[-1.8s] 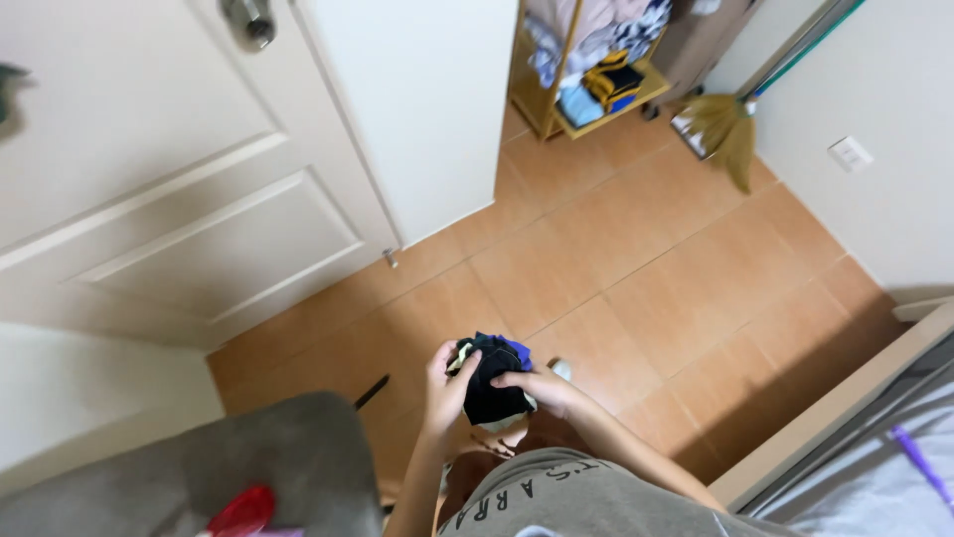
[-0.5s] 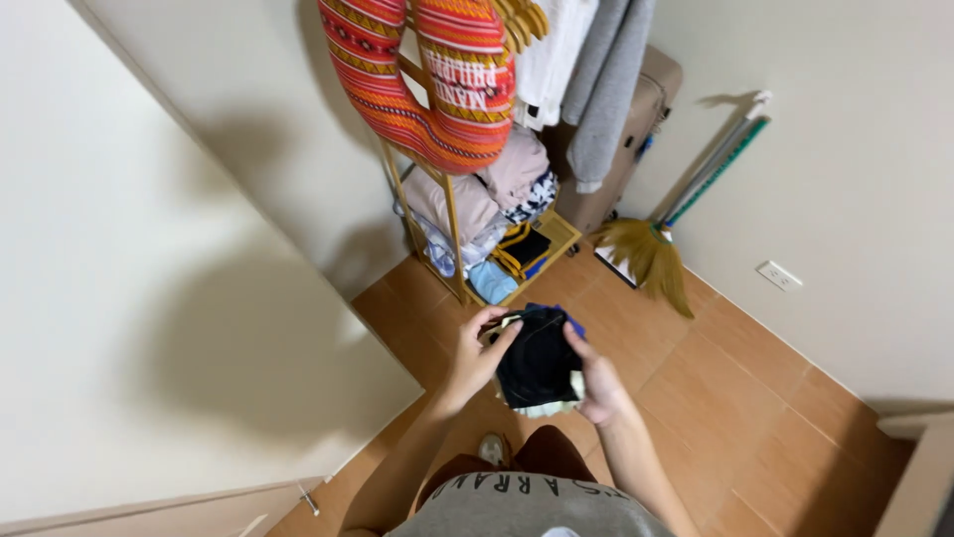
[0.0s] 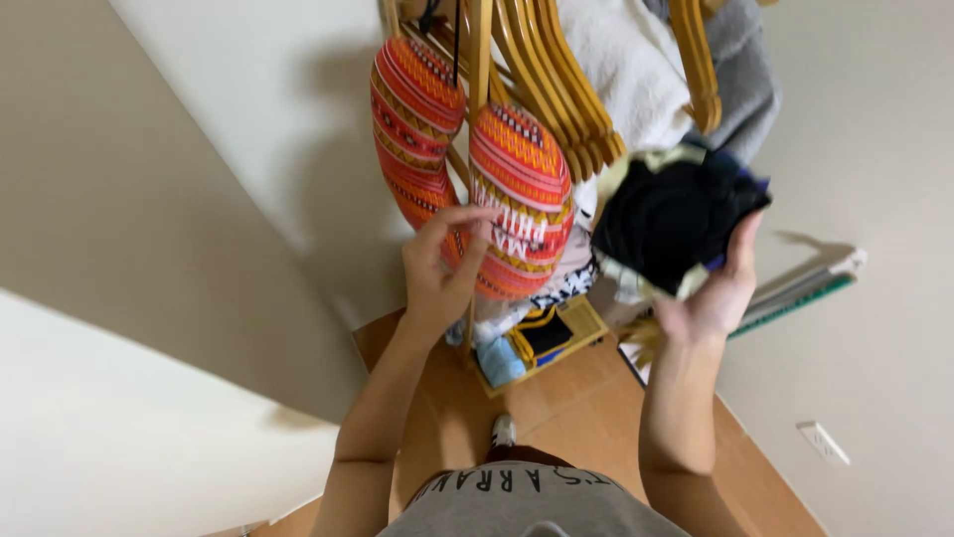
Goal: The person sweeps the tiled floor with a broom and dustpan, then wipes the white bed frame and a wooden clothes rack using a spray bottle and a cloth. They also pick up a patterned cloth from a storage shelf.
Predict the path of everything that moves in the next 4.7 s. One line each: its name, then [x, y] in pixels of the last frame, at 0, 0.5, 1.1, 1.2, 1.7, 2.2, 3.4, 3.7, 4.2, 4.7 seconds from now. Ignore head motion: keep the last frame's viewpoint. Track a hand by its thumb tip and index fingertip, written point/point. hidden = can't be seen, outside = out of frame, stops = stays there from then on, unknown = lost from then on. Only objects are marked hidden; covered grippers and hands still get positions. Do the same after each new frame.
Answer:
black and blue cleaning cloth: [678, 218] [465, 42] [476, 62] [521, 25] outside [484, 37] outside outside outside outside
bunch of empty wooden hangers: [555, 82] [555, 82] [555, 82] [555, 82] [555, 82] [555, 82] [555, 82] [529, 27] [513, 63] [523, 82]
left hand: [481, 228]/[488, 210] [480, 112]/[465, 69] [491, 134]/[454, 90] [476, 108]/[458, 76] [401, 50]/[485, 49] [416, 49]/[470, 37] [547, 94]/[527, 15] [640, 100]/[641, 34] outside outside
right hand: [757, 216]/[714, 173] [498, 67]/[485, 24] [500, 54]/[491, 64] [541, 22]/[523, 35] [470, 60]/[460, 34] [478, 90]/[482, 42] outside outside outside outside

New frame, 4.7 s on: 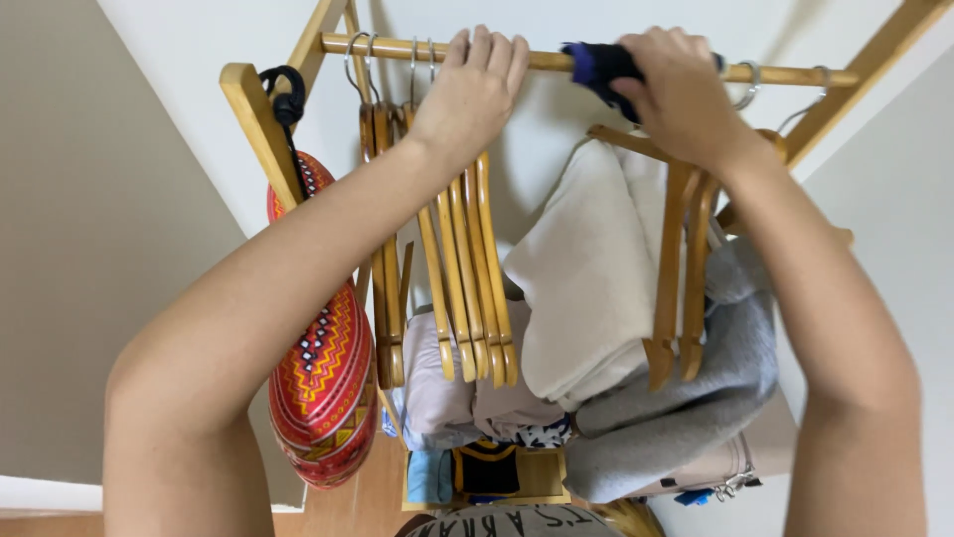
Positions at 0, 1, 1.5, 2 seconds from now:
black and blue cleaning cloth: [619, 72] [584, 43] [568, 65] [666, 85]
bunch of empty wooden hangers: [447, 246] [425, 242] [480, 242] [538, 242]
left hand: [488, 91]/[513, 27] [323, 86]/[328, 65] unknown
right hand: [617, 82]/[617, 46] [602, 45]/[589, 10] [585, 54]/[577, 36] [679, 67]/[678, 53]

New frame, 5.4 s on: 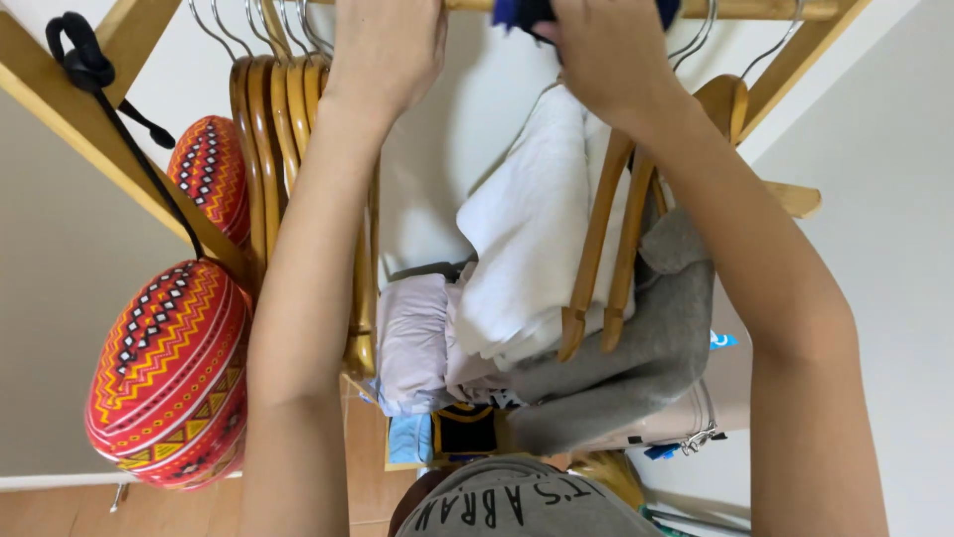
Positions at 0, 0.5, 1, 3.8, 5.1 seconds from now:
black and blue cleaning cloth: [544, 15] outside outside [582, 153] [628, 303]
gray hoodie on a wooden hanger: [648, 351] [648, 351] [648, 351] hidden [470, 286]
white towel on a wooden hanger: [534, 231] [534, 231] [534, 231] hidden [467, 232]
right hand: [535, 29]/[549, 9] outside outside [545, 186]/[573, 136] [623, 284]/[624, 265]

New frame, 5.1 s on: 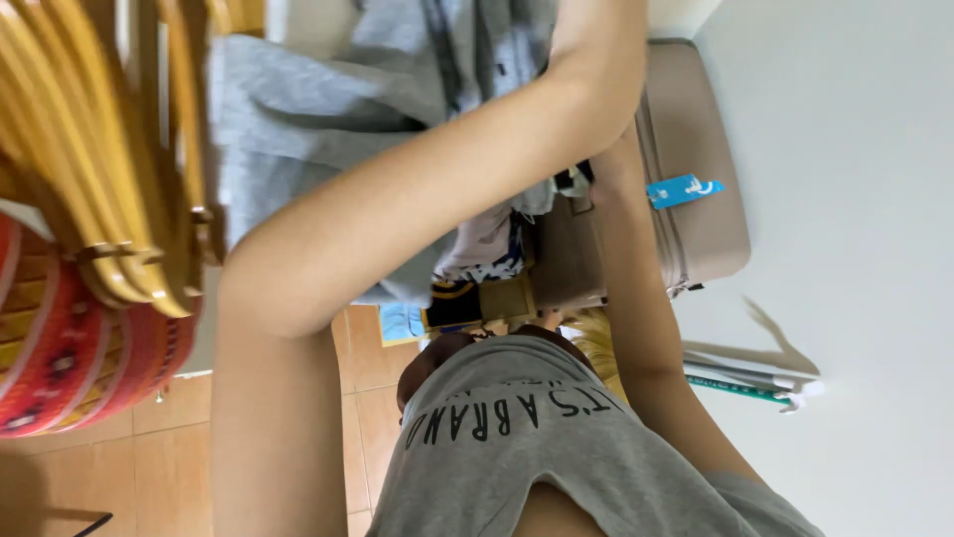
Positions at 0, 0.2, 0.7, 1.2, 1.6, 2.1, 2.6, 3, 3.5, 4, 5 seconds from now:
black and blue cleaning cloth: [599, 130] [607, 147] [575, 196] [571, 217] [486, 169] [396, 63] [454, 82] [457, 95] [461, 110] [464, 123] [698, 54]
gray hoodie on a wooden hanger: [373, 127] [320, 173] [312, 180] [314, 192] [339, 178] [330, 140] [332, 122] [379, 103] [319, 189] stops
white towel on a wooden hanger: [313, 22] [313, 22] [313, 22] [267, 50] [232, 70] [190, 94] [203, 139] [189, 167] stops
left hand: [574, 57]/[560, 6] [544, 108]/[544, 79] [550, 169]/[550, 165] [495, 159]/[498, 153] [461, 180]/[436, 127] [302, 186]/[217, 152] [306, 186]/[248, 146] [498, 205]/[505, 159] [462, 95]/[448, 70] [462, 74]/[457, 61] [609, 32]/outside
right hand: [578, 100]/[581, 73] [602, 142]/[604, 134] [569, 184]/[571, 173] [559, 227]/[567, 222] [472, 149]/[473, 143] [374, 22]/outside [439, 39]/[426, 47] [458, 4]/[438, 7] [435, 27]/[433, 10] [448, 117]/[458, 105] [728, 46]/[728, 43]

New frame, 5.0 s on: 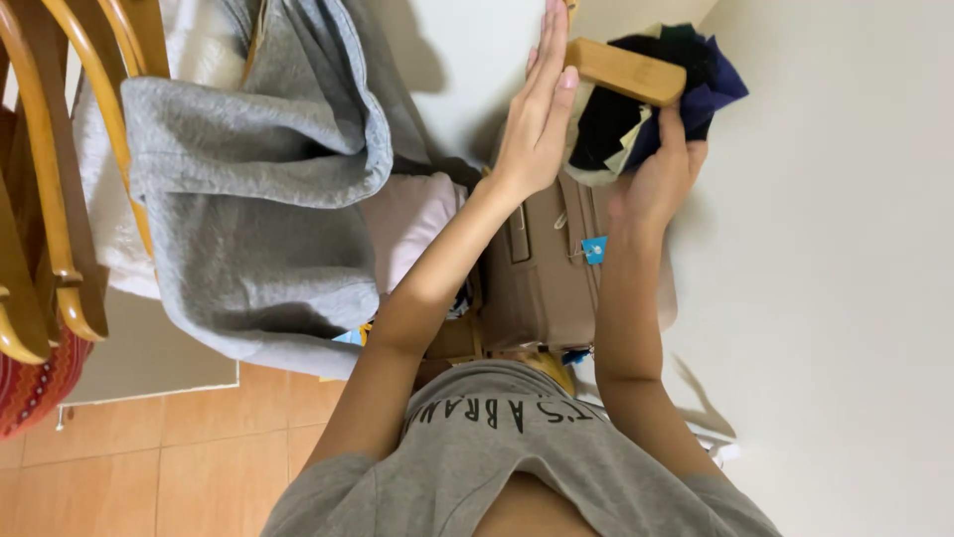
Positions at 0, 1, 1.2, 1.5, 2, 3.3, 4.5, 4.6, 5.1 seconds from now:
black and blue cleaning cloth: [648, 107] [569, 89] [588, 27] [550, 21] outside [587, 13] [518, 157] [528, 174] [542, 187]
left hand: [567, 76]/[552, 15] [621, 94]/[554, 15] [596, 81]/[553, 10] [547, 65]/outside [555, 11]/outside outside [541, 88]/[535, 86] [535, 102]/[530, 103] [524, 201]/[513, 182]
right hand: [675, 103]/[675, 101] [580, 93]/[562, 51] [613, 55]/[579, 25] outside outside outside [518, 148]/[539, 128] [529, 157]/[535, 144] [540, 189]/[534, 183]

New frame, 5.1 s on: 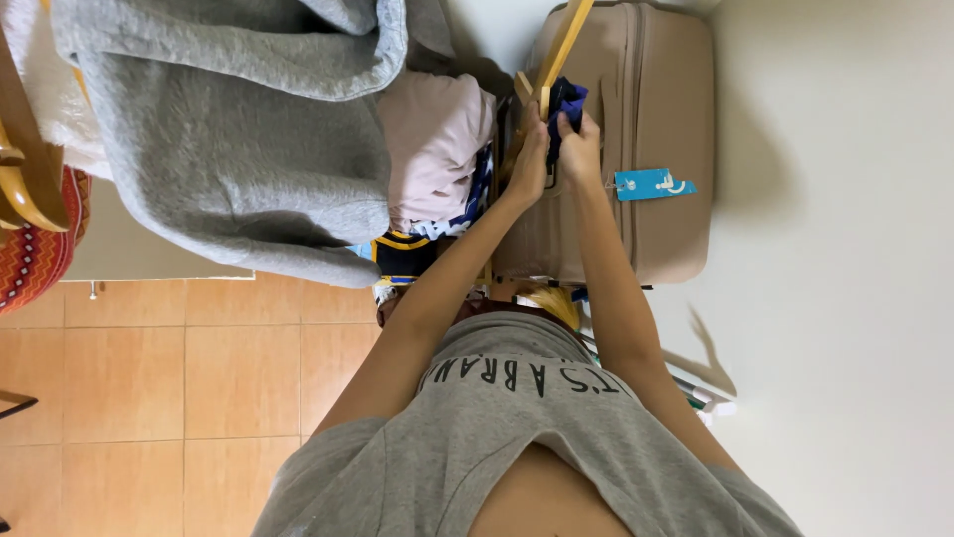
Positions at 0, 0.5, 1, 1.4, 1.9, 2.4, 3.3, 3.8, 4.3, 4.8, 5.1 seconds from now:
black and blue cleaning cloth: [563, 110] [557, 100] [577, 88] [582, 218] [564, 132] [570, 208] [647, 203] [626, 75] [631, 237] [666, 193] [616, 260]
left hand: [539, 127]/[531, 101] [524, 106]/[535, 81] [510, 114]/[532, 104] [552, 214]/[549, 184] [540, 213]/[535, 186] [536, 218]/[535, 189] [600, 226]/[601, 216] [581, 219]/[596, 187] [587, 249]/[601, 200] [585, 216]/[599, 188] [565, 232]/[587, 196]
right hand: [561, 113]/[555, 105] [579, 77]/[546, 77] [610, 75]/[581, 80] [546, 248]/[549, 216] [537, 152]/[551, 118] [549, 232]/[554, 198] [622, 221]/[630, 188] [604, 101]/[613, 71] [611, 248]/[621, 221] [644, 206]/[664, 179] [601, 276]/[611, 253]

